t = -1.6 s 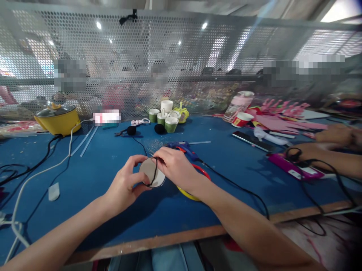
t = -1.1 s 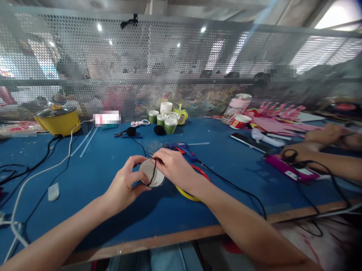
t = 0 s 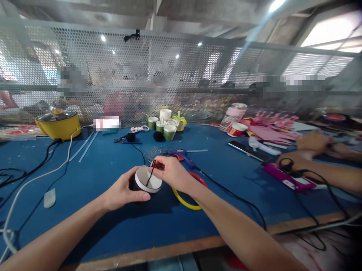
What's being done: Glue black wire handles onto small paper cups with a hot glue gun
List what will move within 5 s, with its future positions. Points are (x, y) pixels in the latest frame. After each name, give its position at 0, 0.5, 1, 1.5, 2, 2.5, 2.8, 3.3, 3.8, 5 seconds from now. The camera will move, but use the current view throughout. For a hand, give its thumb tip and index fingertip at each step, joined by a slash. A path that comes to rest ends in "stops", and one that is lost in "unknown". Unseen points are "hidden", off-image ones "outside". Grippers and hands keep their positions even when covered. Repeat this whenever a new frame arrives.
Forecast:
black-wrapped paper cup with handle: (148, 181) (140, 155) (153, 112) (156, 113) stops
red and white paper cup: (165, 114) (165, 114) (165, 114) (165, 114) (165, 114) (165, 112) (166, 110) (161, 106) (135, 168) (137, 175)
left hand: (151, 195)/(151, 170) (138, 165)/(135, 157) (140, 167)/(138, 163) (140, 168)/(139, 165) (141, 171)/(141, 166) (142, 173)/(141, 168) (142, 174)/(142, 168) (139, 167)/(136, 161) (138, 174)/(135, 175) (145, 179)/(137, 163)
right hand: (149, 167)/(152, 170) (146, 148)/(147, 150) (155, 111)/(156, 112) (157, 112)/(158, 113) (165, 109)/(167, 108) unknown

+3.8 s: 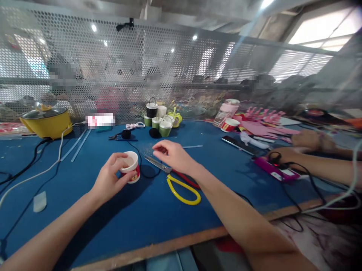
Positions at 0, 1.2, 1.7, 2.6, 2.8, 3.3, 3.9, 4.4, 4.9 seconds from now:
red and white paper cup: (131, 166) (134, 174) (132, 173) (125, 168) stops
blue hot glue gun: hidden (173, 151) (172, 134) (156, 159) (155, 160) (156, 159) (158, 159) (159, 158) (156, 160)
left hand: (135, 172)/(132, 174) (142, 177)/(133, 162) (140, 175)/(134, 162) (136, 165)/(128, 157) stops
right hand: (154, 153)/(152, 152) (174, 151)/(174, 152) (173, 145)/(172, 142) (148, 167)/(154, 172) (149, 166)/(153, 172) (149, 168)/(156, 174) (150, 166)/(159, 174) (151, 166)/(161, 174) (149, 168)/(156, 173)

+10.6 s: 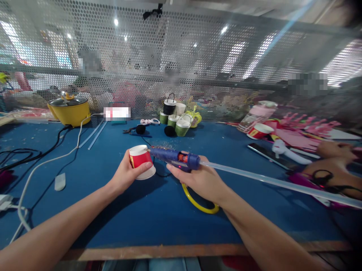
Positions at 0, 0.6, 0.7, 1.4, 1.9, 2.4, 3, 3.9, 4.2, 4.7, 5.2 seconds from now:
red and white paper cup: (142, 162) (142, 161) (142, 161) (143, 162) (148, 168) (149, 169) (148, 167) (143, 162) stops
blue hot glue gun: (179, 159) (180, 156) (180, 156) (189, 144) (193, 139) (187, 143) (190, 147) stops
scissors with red and yellow handles: (195, 196) (195, 196) (195, 196) (195, 196) (195, 196) (195, 196) (197, 180) (198, 184) stops
black yarn strand: (158, 175) (158, 175) (158, 175) (158, 175) (158, 175) (158, 175) (158, 175) (165, 168) (165, 163) (170, 170) (167, 180)
left hand: (150, 162)/(142, 149) (150, 162)/(142, 150) (150, 162)/(142, 150) (151, 164)/(145, 152) (157, 176)/(149, 156) (158, 178)/(151, 158) (156, 175)/(149, 156) (152, 168)/(143, 151) (152, 169)/(141, 147) (177, 181)/(178, 163) (167, 182)/(168, 183)
right hand: (170, 165)/(176, 171) (172, 162)/(171, 167) (172, 162)/(171, 168) (177, 153)/(180, 159) (186, 143)/(189, 148) (186, 143)/(189, 149) (181, 167)/(187, 171) (180, 153)/(179, 155) (190, 146)/(183, 147) (177, 175)/(175, 173) (174, 182)/(162, 172)

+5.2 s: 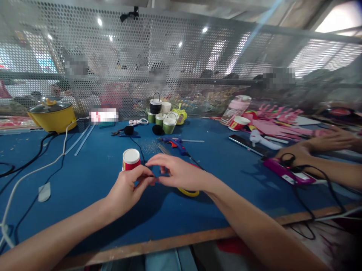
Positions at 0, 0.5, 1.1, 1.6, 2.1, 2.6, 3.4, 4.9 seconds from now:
black yarn strand: (155, 177) (139, 164) (134, 162) stops
left hand: (152, 179)/(153, 180) (131, 166)/(130, 167) (126, 164)/(124, 167) (125, 163)/(125, 165) (125, 163)/(126, 166) (127, 162)/(126, 165) (126, 162)/(126, 164) (127, 159)/(126, 161)
right hand: (159, 178)/(147, 170) (147, 165)/(146, 170) (143, 161)/(143, 165) (143, 159)/(144, 162) (143, 159)/(143, 163) (142, 158)/(143, 162) (142, 157)/(143, 161) (141, 154)/(143, 159)

